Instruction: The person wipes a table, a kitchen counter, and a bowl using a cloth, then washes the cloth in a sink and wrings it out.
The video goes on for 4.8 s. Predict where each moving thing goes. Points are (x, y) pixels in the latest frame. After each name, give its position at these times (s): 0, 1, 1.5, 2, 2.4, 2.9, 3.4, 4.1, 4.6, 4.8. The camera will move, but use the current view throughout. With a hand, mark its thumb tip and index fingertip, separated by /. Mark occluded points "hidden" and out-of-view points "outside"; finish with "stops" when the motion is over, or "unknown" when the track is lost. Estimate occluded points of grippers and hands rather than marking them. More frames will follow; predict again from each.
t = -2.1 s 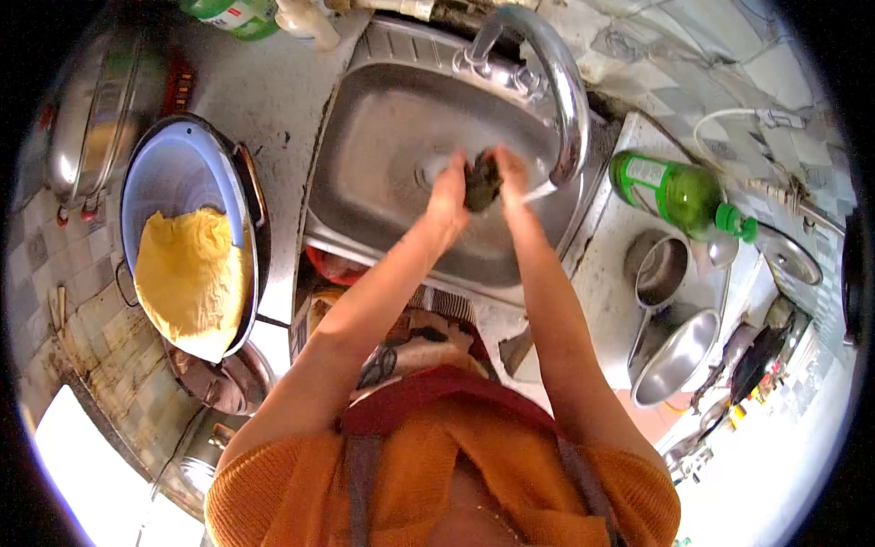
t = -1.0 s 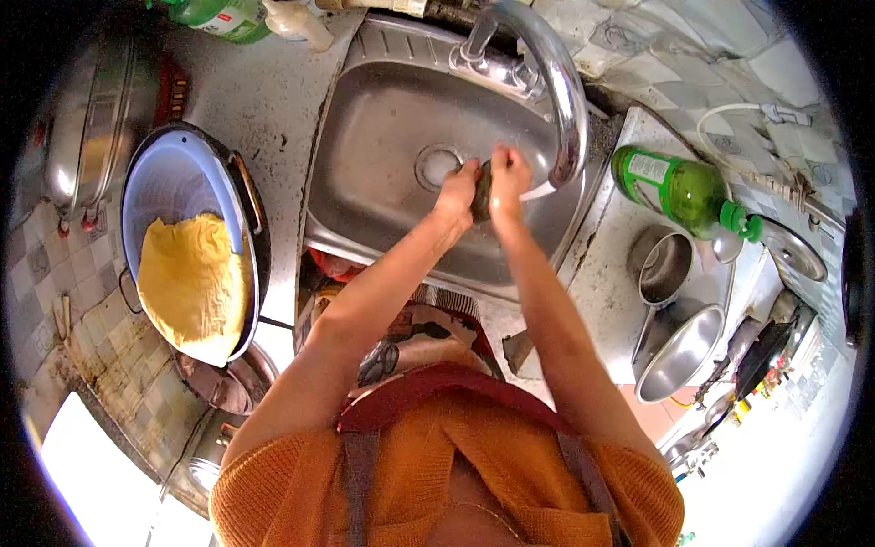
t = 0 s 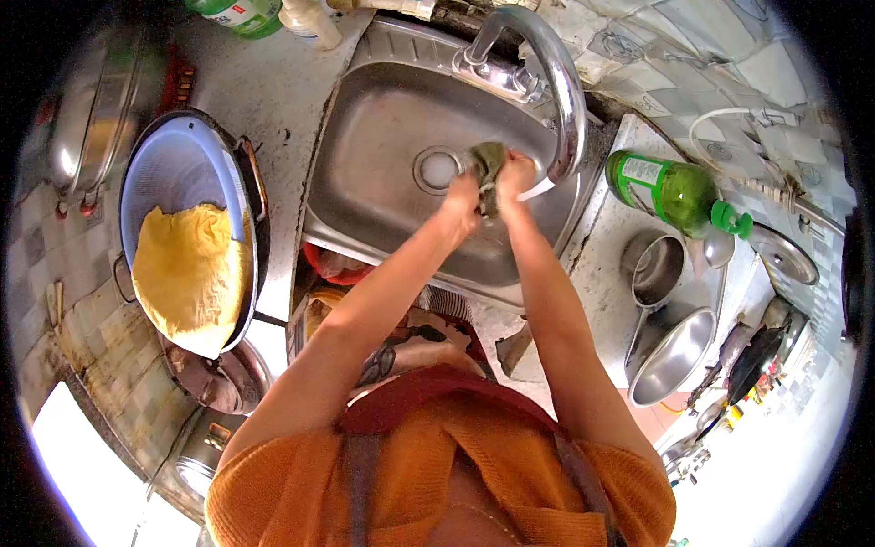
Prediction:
olive green cloth: (487, 172) (493, 207) (512, 193) (515, 180) (505, 212) (523, 197) (547, 174) (555, 273) (552, 161) (531, 168)
chrome faucet handle: (528, 82) (528, 82) (528, 82) (528, 82) (528, 82) (528, 82) (528, 82) (540, 84) (548, 86) (535, 80)
left hand: (468, 162)/(483, 172) (503, 197)/(518, 200) (530, 207)/(518, 217) (514, 192)/(501, 169) (507, 192)/(529, 202) (549, 206)/(536, 212) (549, 183)/(531, 160) (583, 259)/(592, 269) (575, 167)/(550, 151) (542, 167)/(517, 145)
right hand: (500, 142)/(487, 161) (502, 149)/(477, 156) (508, 126)/(503, 161) (540, 134)/(526, 148) (526, 167)/(505, 137) (513, 127)/(524, 164) (576, 130)/(552, 143) (600, 172)/(592, 211) (550, 74)/(547, 123) (526, 78)/(518, 113)

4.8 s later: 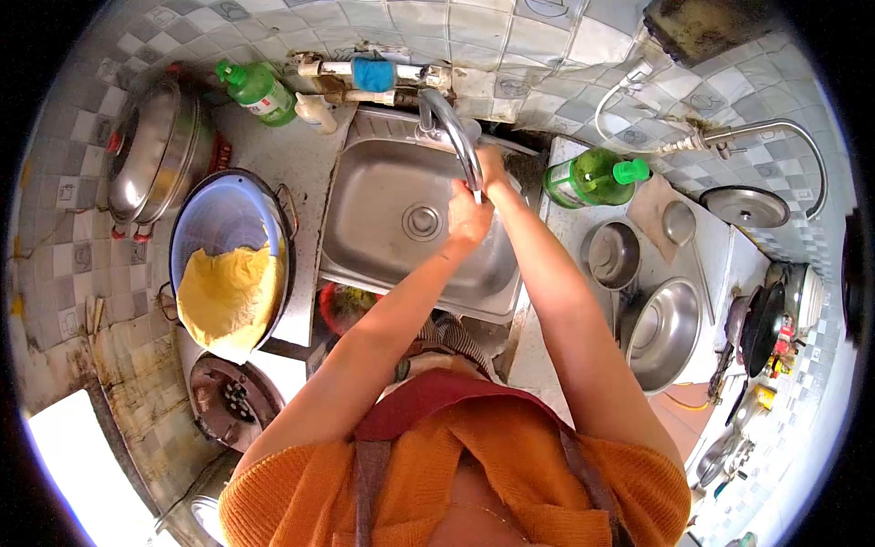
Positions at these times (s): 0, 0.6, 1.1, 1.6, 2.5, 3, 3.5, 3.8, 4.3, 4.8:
olive green cloth: (479, 196) (534, 243) (501, 291) (511, 297) (536, 314) (509, 291) (498, 282) (555, 393) (577, 521) outside
left hand: (485, 193)/(466, 182) (536, 238)/(554, 262) (530, 293)/(512, 297) (487, 236)/(485, 225) (562, 330)/(542, 333) (500, 259)/(497, 259) (493, 282)/(496, 266) (558, 367)/(551, 370) (576, 523)/(583, 515) outside
right hand: (463, 133)/(465, 161) (578, 214)/(561, 193) (494, 190)/(503, 236) (501, 189)/(488, 202) (568, 200)/(559, 271) (492, 195)/(485, 210) (505, 285)/(524, 277) (576, 410)/(588, 396) (582, 527)/(598, 523) outside

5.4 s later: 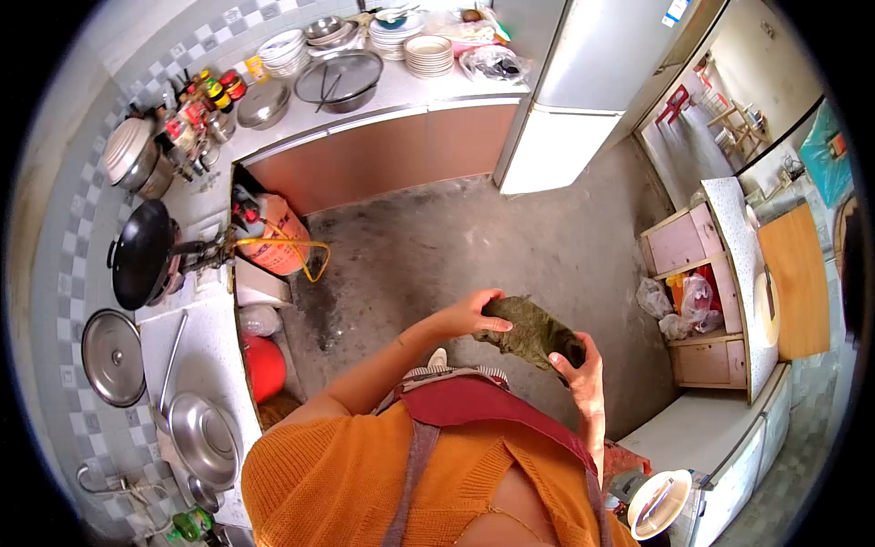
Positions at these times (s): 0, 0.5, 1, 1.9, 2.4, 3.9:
olive green cloth: (530, 332) (584, 257) (551, 179) (470, 254) (386, 493) outside
left hand: (508, 319)/(506, 301) (548, 257)/(539, 242) (509, 155)/(508, 156) (441, 234)/(429, 211) (348, 473)/(332, 481) outside
right hand: (556, 347)/(566, 336) (625, 249)/(618, 253) (583, 168)/(575, 169) (348, 264)/(352, 288) outside (255, 546)/outside

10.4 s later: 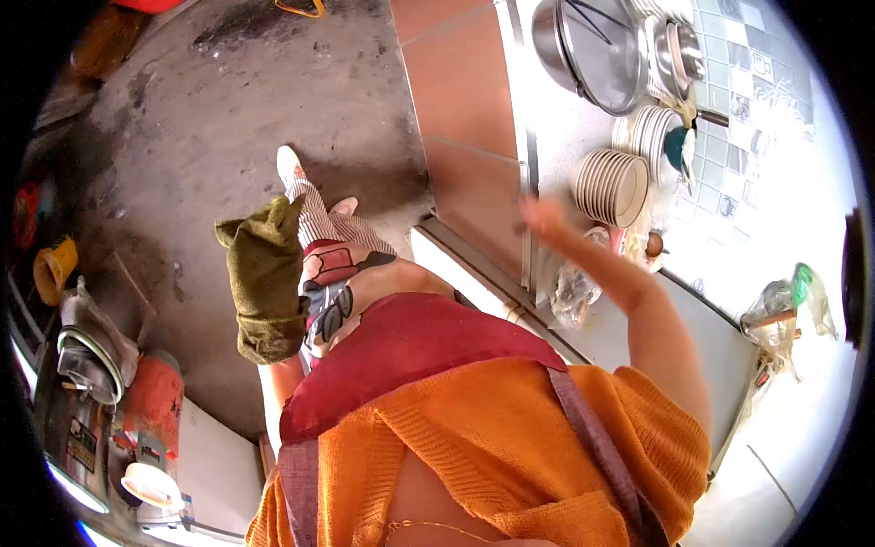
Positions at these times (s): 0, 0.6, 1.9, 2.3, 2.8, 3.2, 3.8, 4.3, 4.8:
olive green cloth: (265, 280) (254, 292) (182, 226) (161, 196) (172, 94) (188, 56) (186, 65) (187, 71) (188, 86)
gray steel wool scrubber: (526, 196) (517, 69) (510, 10) outside outside outside outside outside outside
left hand: (301, 223)/(312, 203) (282, 229)/(282, 217) (205, 159)/(207, 151) (181, 123)/(181, 123) (203, 39)/(203, 36) (227, 10)/(229, 12) (220, 21)/(225, 24) (220, 26)/(226, 33) (219, 45)/(221, 45)
right hand: (528, 220)/(527, 212) (526, 94)/(524, 90) (507, 7)/(508, 2) outside outside outside outside outside outside

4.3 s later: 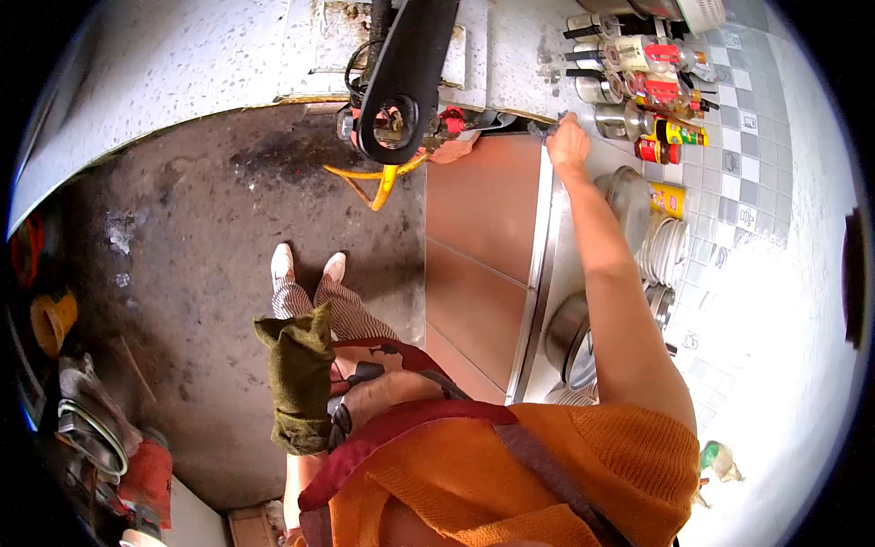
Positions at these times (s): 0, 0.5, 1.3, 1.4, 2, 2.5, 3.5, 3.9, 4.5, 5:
olive green cloth: (298, 377) (294, 379) (280, 378) (279, 377) (270, 377) (274, 372) (293, 372) (300, 370) (286, 401) (313, 435)
gray steel wool scrubber: (550, 129) (555, 145) (552, 183) (550, 163) (546, 244) (537, 283) (555, 139) (547, 210) (543, 200) (544, 167)
left hand: (322, 330)/(322, 326) (317, 341)/(312, 325) (315, 338)/(312, 318) (302, 333)/(297, 313) (291, 329)/(287, 310) (299, 327)/(294, 311) (319, 323)/(316, 315) (332, 331)/(327, 316) (314, 363)/(313, 352) (334, 398)/(333, 390)
right hand: (555, 134)/(565, 126) (554, 147)/(563, 139) (554, 183)/(559, 176) (552, 173)/(556, 166) (549, 235)/(553, 230) (545, 276)/(548, 268) (556, 138)/(574, 127) (548, 219)/(559, 206) (553, 211)/(558, 200) (556, 169)/(558, 157)

